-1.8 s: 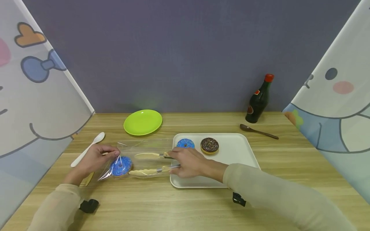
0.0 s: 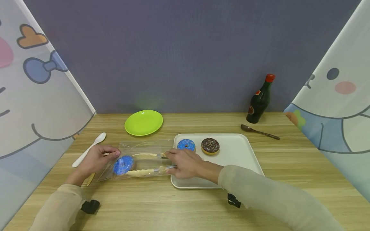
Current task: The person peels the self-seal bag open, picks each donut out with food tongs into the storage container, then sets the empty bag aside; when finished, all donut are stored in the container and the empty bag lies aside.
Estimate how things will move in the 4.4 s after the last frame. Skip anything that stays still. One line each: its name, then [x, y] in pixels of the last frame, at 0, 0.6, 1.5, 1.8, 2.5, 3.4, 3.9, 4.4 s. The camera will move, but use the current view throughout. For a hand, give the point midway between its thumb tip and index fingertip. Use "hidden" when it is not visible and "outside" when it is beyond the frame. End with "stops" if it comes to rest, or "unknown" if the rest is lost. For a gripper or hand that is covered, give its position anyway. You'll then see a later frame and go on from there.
blue sprinkled donut: [124, 166] [141, 161] [175, 164] [190, 164] [223, 159] [231, 146] stops
yellow-tipped food tongs: [160, 163] [177, 164] [212, 173] [228, 176] [261, 178] [265, 166] [266, 166] [284, 165]
right hand: [163, 165] [182, 168] [221, 180] [238, 183] [275, 189] [275, 175] [278, 175] [296, 176]

